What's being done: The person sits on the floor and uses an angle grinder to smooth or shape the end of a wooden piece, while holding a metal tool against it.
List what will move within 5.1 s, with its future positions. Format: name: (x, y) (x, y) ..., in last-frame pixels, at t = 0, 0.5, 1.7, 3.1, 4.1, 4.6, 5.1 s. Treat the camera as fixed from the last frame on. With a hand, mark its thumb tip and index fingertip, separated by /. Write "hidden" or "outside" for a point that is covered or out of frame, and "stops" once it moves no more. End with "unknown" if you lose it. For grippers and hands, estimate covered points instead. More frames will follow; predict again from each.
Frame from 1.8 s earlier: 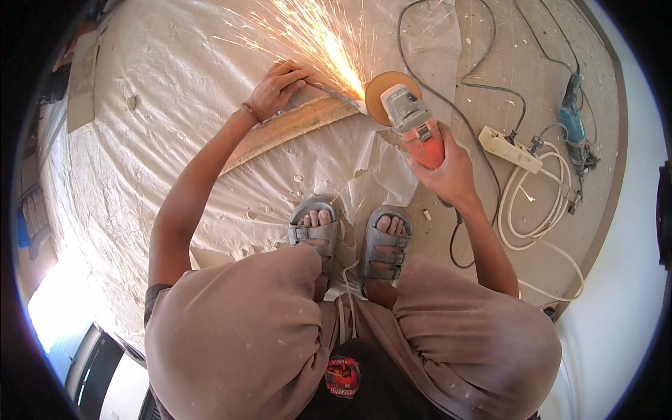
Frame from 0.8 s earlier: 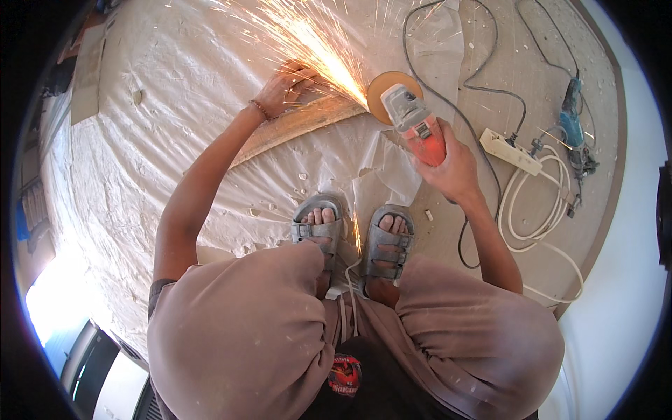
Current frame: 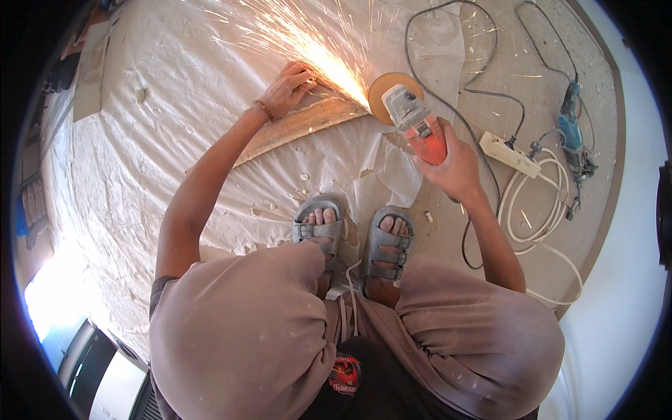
left hand: (311, 85)/(314, 76) (309, 86)/(311, 79) (302, 96)/(310, 80) (307, 86)/(314, 78) (303, 88)/(314, 78) (308, 87)/(317, 76) (312, 83)/(315, 78)

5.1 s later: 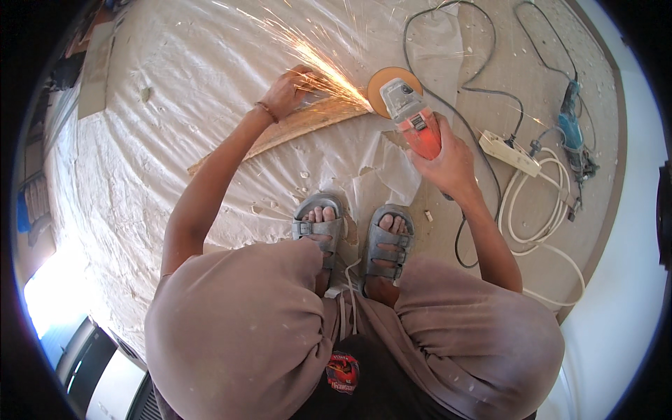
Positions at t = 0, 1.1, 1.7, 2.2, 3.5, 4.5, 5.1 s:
orange angle grinder: (413, 118) (412, 114) (424, 106) (417, 120) (412, 112) (409, 111) (419, 109)
right hand: (414, 154)/(430, 117) (414, 149)/(431, 112) (424, 142)/(444, 105) (421, 154)/(437, 115) (419, 146)/(434, 110) (416, 147)/(432, 107) (423, 145)/(440, 109)

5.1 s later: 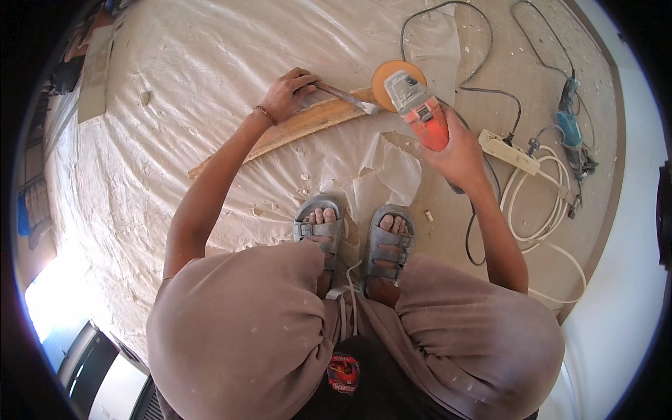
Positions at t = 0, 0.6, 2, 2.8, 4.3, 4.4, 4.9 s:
orange angle grinder: (418, 109) (420, 112) (422, 124) (417, 130) (428, 126) (428, 128) (418, 137)
right hand: (422, 145)/(438, 109) (423, 148)/(440, 112) (427, 160)/(443, 121) (427, 163)/(439, 125) (428, 163)/(445, 126) (428, 164)/(444, 127) (424, 170)/(436, 132)

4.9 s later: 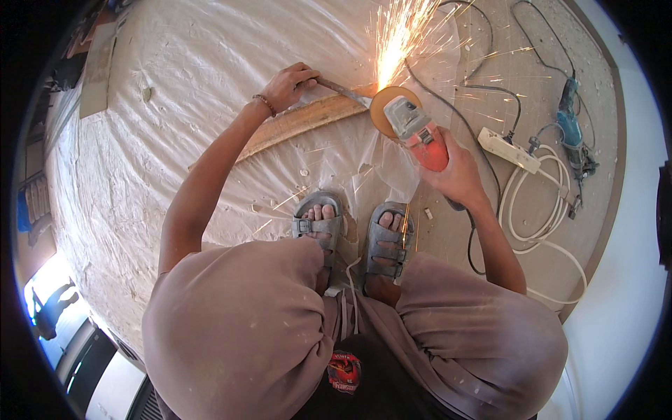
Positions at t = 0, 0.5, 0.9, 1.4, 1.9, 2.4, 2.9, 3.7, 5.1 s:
orange angle grinder: (417, 133) (428, 126) (422, 134) (422, 133) (418, 139) (416, 136) (422, 130) (423, 134) (471, 132)
right hand: (423, 167)/(435, 129) (429, 163)/(445, 126) (426, 169)/(440, 132) (426, 168)/(439, 132) (424, 170)/(437, 132) (424, 169)/(435, 133) (426, 168)/(440, 128) (428, 170)/(440, 132) (460, 166)/(481, 139)

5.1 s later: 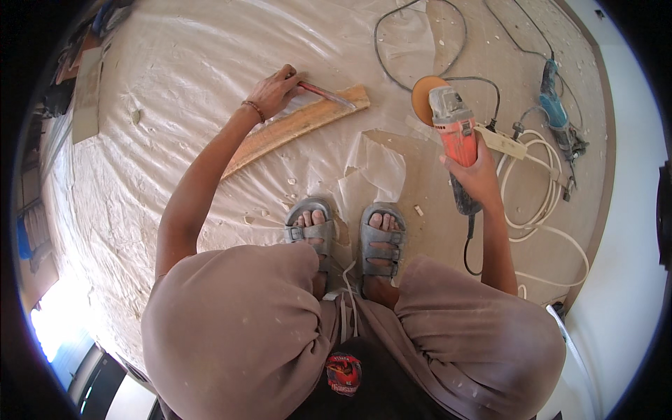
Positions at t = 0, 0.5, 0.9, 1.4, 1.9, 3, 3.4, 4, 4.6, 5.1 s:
orange angle grinder: (453, 125) (443, 133) (407, 143) (402, 142) (398, 134) (394, 131) (394, 125) (404, 113) (398, 117) (391, 120)
right hand: (445, 159)/(464, 131) (437, 169)/(456, 136) (414, 178)/(429, 140) (408, 176)/(420, 138) (406, 167)/(416, 128) (405, 158)/(412, 119) (404, 155)/(412, 117) (407, 148)/(421, 109) (406, 151)/(417, 111) (402, 152)/(411, 112)

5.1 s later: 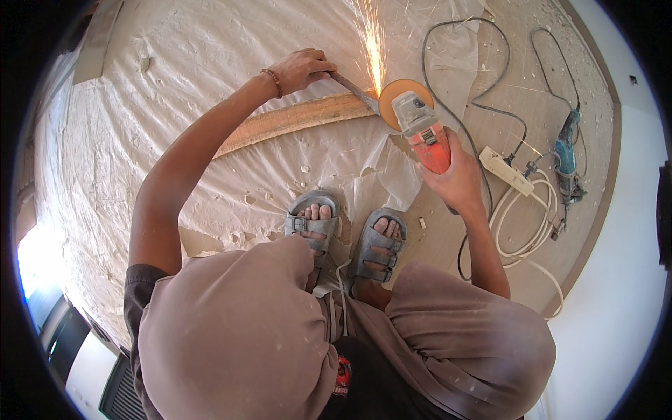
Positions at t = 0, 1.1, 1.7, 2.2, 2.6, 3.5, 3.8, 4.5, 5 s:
orange angle grinder: (422, 131) (421, 134) (417, 134) (416, 133) (462, 131) (409, 115) (405, 114) (409, 111) (404, 115)
metal chisel: (352, 88) (352, 88) (351, 87) (350, 86) (352, 96) (348, 134) stops
left hand: (324, 76)/(334, 69) (322, 76)/(332, 69) (327, 75)/(334, 70) (327, 76)/(334, 69) (321, 94)/(320, 89) (340, 162)/(332, 160) stops
right hand: (425, 166)/(443, 129) (424, 166)/(440, 128) (423, 165)/(438, 129) (419, 165)/(437, 129) (446, 164)/(472, 137) (416, 151)/(433, 112) (414, 151)/(428, 111) stops

